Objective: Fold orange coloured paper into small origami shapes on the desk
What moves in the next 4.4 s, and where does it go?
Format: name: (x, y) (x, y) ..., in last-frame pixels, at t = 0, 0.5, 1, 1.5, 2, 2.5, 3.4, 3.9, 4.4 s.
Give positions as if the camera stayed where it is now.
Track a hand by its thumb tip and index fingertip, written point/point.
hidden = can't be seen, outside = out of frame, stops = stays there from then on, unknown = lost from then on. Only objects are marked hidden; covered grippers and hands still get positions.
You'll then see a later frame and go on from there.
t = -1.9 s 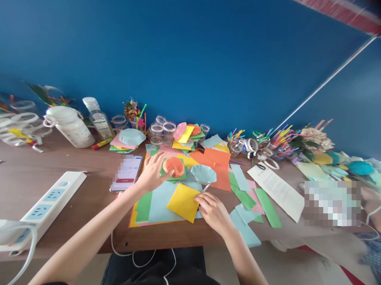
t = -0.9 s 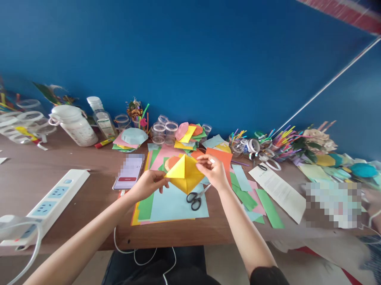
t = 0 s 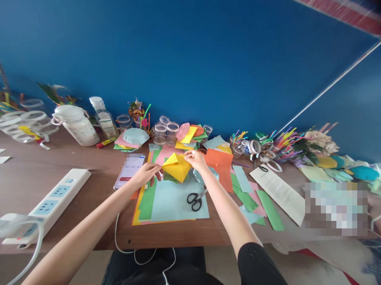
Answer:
yellow folded paper square: (177, 168) (178, 166) (177, 165) (176, 168) (177, 167) (178, 167) (181, 167) (184, 163) (176, 155)
light blue origami dome: (199, 175) (199, 175) (199, 175) (199, 175) (199, 175) (205, 175) (209, 189) (205, 190) (205, 190)
left hand: (164, 167)/(163, 175) (169, 173)/(167, 182) (169, 172)/(167, 180) (163, 164)/(158, 171) (161, 161)/(158, 169) (155, 160)/(152, 167) (165, 176)/(177, 167) (165, 167)/(174, 164) unknown
right hand: (185, 158)/(185, 156) (181, 153)/(180, 151) (179, 153)/(177, 151) (186, 159)/(185, 156) (189, 157)/(188, 155) (204, 184)/(201, 177) (213, 173)/(211, 170) (204, 167)/(203, 163) (191, 155)/(193, 150)

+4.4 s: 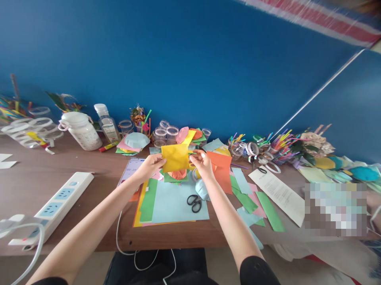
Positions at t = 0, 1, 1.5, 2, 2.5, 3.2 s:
yellow folded paper square: (176, 158) (176, 167) stops
light blue origami dome: (202, 189) (202, 189) (202, 189) (202, 189) (202, 189) (213, 188)
right hand: (190, 157)/(192, 152) (186, 166)/(188, 162) (184, 159)/(182, 156) (184, 159)/(183, 156) (212, 175)/(211, 172) (224, 184)/(223, 183)

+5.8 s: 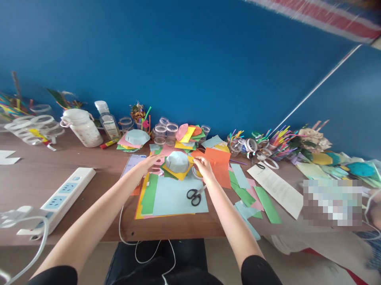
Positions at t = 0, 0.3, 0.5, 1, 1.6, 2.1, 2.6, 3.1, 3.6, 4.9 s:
yellow folded paper square: (179, 172) (179, 173) (179, 174) (181, 176) (182, 178) (181, 179) (184, 174) (187, 169) (190, 163) hidden
green folded paper on pale blue origami base: (170, 175) (170, 175) (170, 175) (170, 175) (171, 178) (171, 176) (176, 169) (174, 174) (173, 173) hidden
left hand: (166, 156)/(162, 158) (174, 158)/(167, 160) (178, 159)/(171, 160) (181, 163)/(172, 160) (181, 165)/(173, 161) (179, 172)/(172, 155) (173, 180)/(174, 157) (165, 177)/(174, 161) (164, 174)/(171, 159) unknown
right hand: (194, 159)/(194, 159) (191, 156)/(192, 160) (189, 158)/(189, 161) (187, 160)/(187, 162) (188, 163)/(187, 164) (187, 167)/(190, 161) (185, 179)/(190, 163) (187, 178)/(191, 161) (184, 176)/(191, 159) (194, 168)/(194, 166)

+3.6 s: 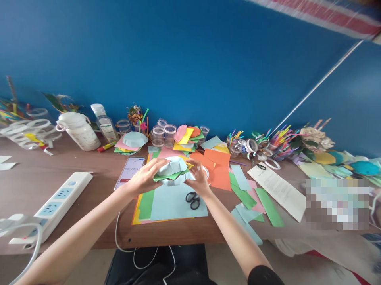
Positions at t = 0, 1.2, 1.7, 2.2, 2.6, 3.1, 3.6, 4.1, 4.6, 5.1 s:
yellow folded paper square: (188, 165) hidden (116, 155) stops
light blue origami dome: (173, 166) hidden (100, 155) stops
green folded paper on pale blue origami base: (170, 177) hidden hidden (93, 168) stops
black-handled scissors: (195, 199) (195, 199) (195, 199) (198, 194) (208, 191) (211, 190) stops
large light blue paper sheet: (177, 199) (177, 199) (177, 199) (178, 199) (181, 196) (179, 193) (178, 194) (179, 188) (178, 203) (178, 203)
pink paper sheet: (167, 154) (167, 154) (167, 154) (167, 154) (167, 154) (167, 154) (168, 165) (167, 164) (172, 174) (173, 176)
right hand: (182, 179)/(189, 162) (193, 171)/(193, 168) (187, 178)/(188, 173) (188, 197)/(183, 186) (201, 195)/(197, 185) (201, 203)/(189, 195) (203, 203)/(191, 198) (201, 202)/(193, 200) (190, 212)/(189, 199) (174, 201)/(174, 187)

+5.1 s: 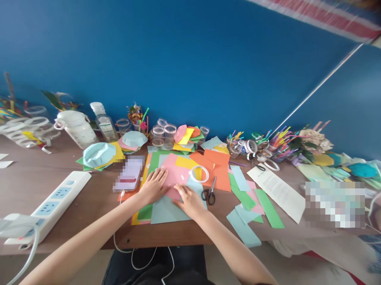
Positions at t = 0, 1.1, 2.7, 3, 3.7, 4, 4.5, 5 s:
orange paper sheet: (217, 169) (217, 169) (217, 169) (218, 167) (202, 151) (191, 161) (182, 173) (176, 175)
left hand: (169, 185)/(168, 172) (159, 164)/(163, 162) (180, 182)/(182, 169) (181, 181)/(182, 169) (184, 176)/(179, 157) (175, 167)/(178, 154) (170, 170)/(168, 173) (163, 169)/(164, 169)
right hand: (173, 201)/(173, 187) (178, 200)/(174, 196) (227, 164)/(229, 162) (226, 161)/(228, 158) (207, 156)/(214, 148) (207, 156)/(212, 148) (198, 164)/(205, 159) (195, 169)/(201, 164)

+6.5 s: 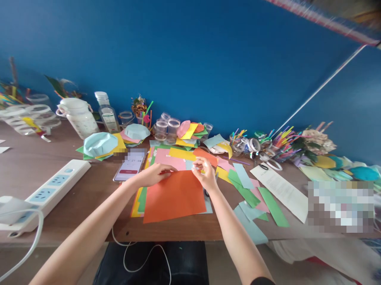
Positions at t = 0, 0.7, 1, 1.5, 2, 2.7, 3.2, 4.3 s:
orange paper sheet: (175, 196) (181, 187) (187, 195) (183, 201) stops
left hand: (171, 174)/(178, 172) (173, 189)/(174, 176) (175, 197)/(180, 183) (169, 185)/(172, 173) (173, 189)/(175, 175) (172, 189)/(176, 175) (174, 189)/(176, 174) (173, 189)/(174, 177)
right hand: (193, 168)/(195, 159) (197, 184)/(197, 175) (197, 175)/(199, 169) (183, 191)/(176, 187) (176, 202)/(170, 200) (176, 168)/(175, 168) (168, 166)/(169, 165) (170, 166)/(170, 165)

